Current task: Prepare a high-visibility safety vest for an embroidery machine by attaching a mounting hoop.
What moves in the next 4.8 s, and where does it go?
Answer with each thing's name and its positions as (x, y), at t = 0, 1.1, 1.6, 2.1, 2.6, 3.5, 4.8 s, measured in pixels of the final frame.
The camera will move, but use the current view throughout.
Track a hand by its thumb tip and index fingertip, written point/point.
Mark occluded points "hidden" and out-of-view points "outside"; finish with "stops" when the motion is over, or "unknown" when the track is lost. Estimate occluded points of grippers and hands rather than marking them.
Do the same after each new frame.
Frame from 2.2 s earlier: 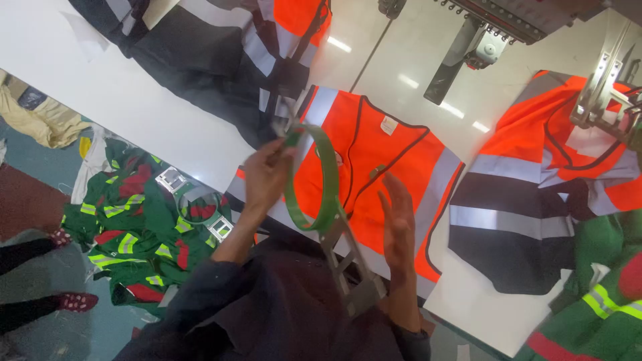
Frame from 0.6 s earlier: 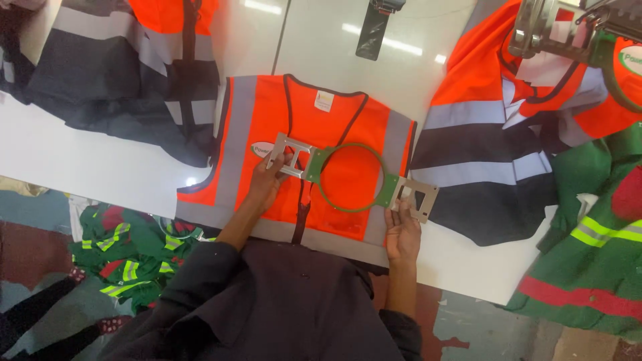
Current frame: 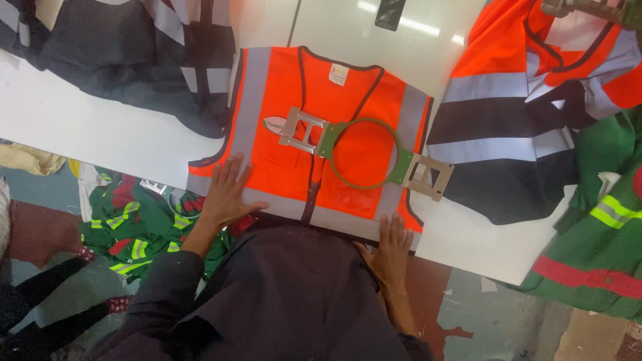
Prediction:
left hand: (266, 204)/(248, 162) (290, 127)/(289, 121) (289, 131)/(286, 122) (293, 221)/(283, 181) (278, 217)/(277, 185) (337, 197)/(339, 188) (309, 194)/(314, 186)
right hand: (355, 242)/(387, 216) (393, 161)/(392, 146) (394, 153)/(392, 138) (363, 240)/(386, 211) (380, 244)/(391, 222) (364, 205)/(383, 196) (371, 152)/(383, 135)

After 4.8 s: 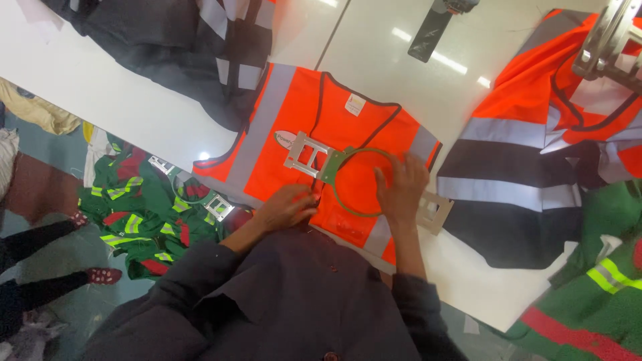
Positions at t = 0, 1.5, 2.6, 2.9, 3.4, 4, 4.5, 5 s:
left hand: (310, 203)/(316, 196) (332, 182)/(324, 183) (322, 193)/(312, 191) (288, 221)/(297, 199) (290, 206)/(282, 169) (288, 121)/(290, 99) (316, 118)/(321, 79) (315, 113)/(316, 80)
right hand: (376, 170)/(391, 155) (388, 154)/(386, 146) (387, 176)/(399, 160) (357, 237)/(382, 217) (359, 257)/(390, 234) (370, 225)/(393, 205) (312, 126)/(323, 128) (310, 145)/(318, 137)

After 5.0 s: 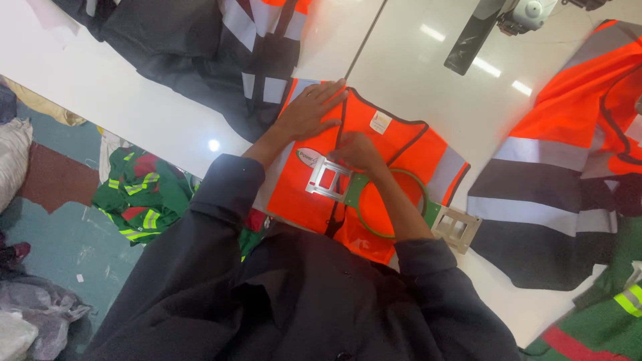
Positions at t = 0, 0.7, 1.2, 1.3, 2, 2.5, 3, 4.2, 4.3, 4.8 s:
left hand: (339, 124)/(344, 91) (319, 182)/(311, 162) (317, 166)/(315, 153) (319, 164)/(317, 151) (313, 161)/(313, 151) (302, 178)/(304, 166) (294, 225)/(289, 185) (373, 202)/(375, 174) (370, 197)/(375, 172) (363, 196)/(380, 170)
right hand: (331, 156)/(339, 148) (422, 202)/(440, 194) (419, 212)/(426, 201) (420, 214)/(428, 201) (420, 214)/(427, 202) (420, 213)/(432, 203) (387, 280)/(405, 258) (406, 210)/(420, 196) (408, 212)/(420, 196) (416, 214)/(423, 195)

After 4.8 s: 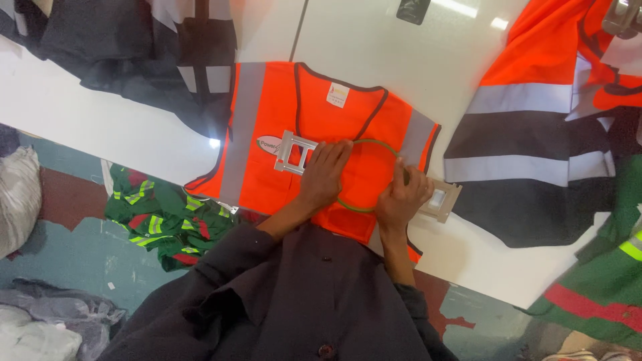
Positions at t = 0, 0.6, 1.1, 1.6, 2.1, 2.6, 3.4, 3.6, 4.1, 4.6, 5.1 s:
left hand: (336, 171)/(347, 140) (342, 171)/(350, 143) (344, 169)/(352, 141) (359, 159)/(352, 141) (355, 157)/(352, 135) (339, 163)/(349, 140) (348, 164)/(356, 141) (350, 164)/(357, 143) (284, 220)/(293, 195) (293, 215)/(294, 191) (349, 160)/(352, 137)
right hand: (396, 179)/(400, 159) (386, 172)/(403, 156) (378, 172)/(404, 158) (381, 169)/(403, 156) (385, 175)/(405, 158) (394, 175)/(395, 154) (402, 175)/(404, 157) (404, 173)/(406, 157) (368, 250)/(379, 227) (369, 253)/(383, 232) (384, 169)/(394, 151)

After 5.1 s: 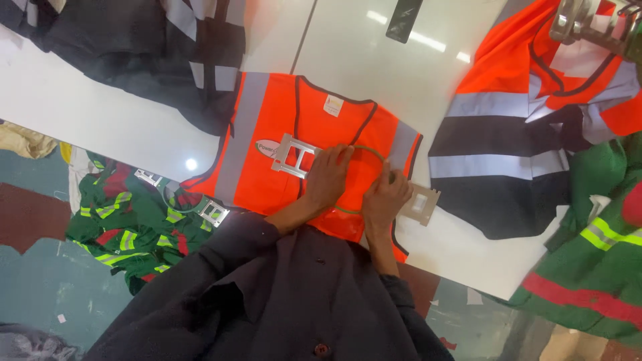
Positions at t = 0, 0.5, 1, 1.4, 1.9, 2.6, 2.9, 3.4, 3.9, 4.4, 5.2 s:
green embroidery hoop with metal brackets: (355, 179) (361, 184) (364, 183) (362, 186) (355, 187) (362, 187) (365, 188) (365, 189) (362, 191) (367, 188) (370, 190)
left hand: (346, 167)/(350, 145) (344, 172)/(356, 146) (347, 170)/(359, 147) (345, 169)/(358, 148) (340, 175)/(351, 152) (345, 177)/(358, 153) (348, 174)/(361, 151) (365, 175)/(361, 153) (359, 173)/(357, 151) (360, 167)/(363, 152) (370, 174)/(366, 153)
right hand: (378, 176)/(388, 159) (389, 181)/(393, 162) (391, 180)/(396, 163) (390, 180)/(393, 163) (387, 185)/(388, 166) (389, 184)/(394, 167) (389, 181)/(398, 165) (384, 181)/(398, 168) (382, 177)/(395, 164) (387, 183)/(400, 167) (387, 182)/(402, 170)

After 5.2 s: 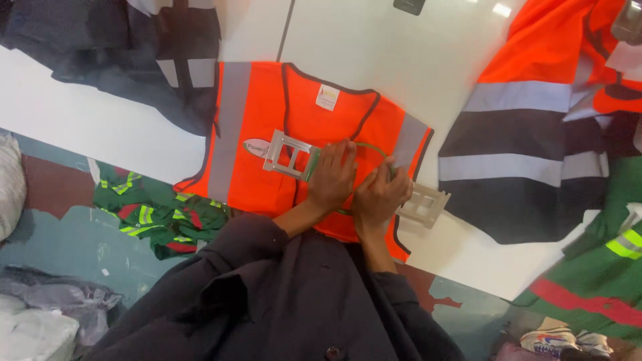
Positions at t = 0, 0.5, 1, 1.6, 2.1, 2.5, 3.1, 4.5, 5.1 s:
green embroidery hoop with metal brackets: (356, 178) (355, 171) (350, 181) (355, 169) (358, 163) (351, 159) (345, 170) (351, 158) (345, 159)
left hand: (354, 163)/(349, 139) (342, 163)/(347, 139) (339, 166)/(343, 142) (349, 151)/(346, 129) (348, 150)/(348, 127) (333, 128)/(336, 122) (329, 147)/(321, 141) (329, 194)/(329, 179) (313, 164)/(312, 145)
right hand: (374, 170)/(390, 156) (377, 173)/(388, 153) (376, 173)/(387, 156) (372, 158)/(391, 144) (378, 152)/(391, 138) (390, 149)/(394, 137) (380, 161)/(390, 146) (346, 199)/(347, 189) (354, 182)/(366, 172)

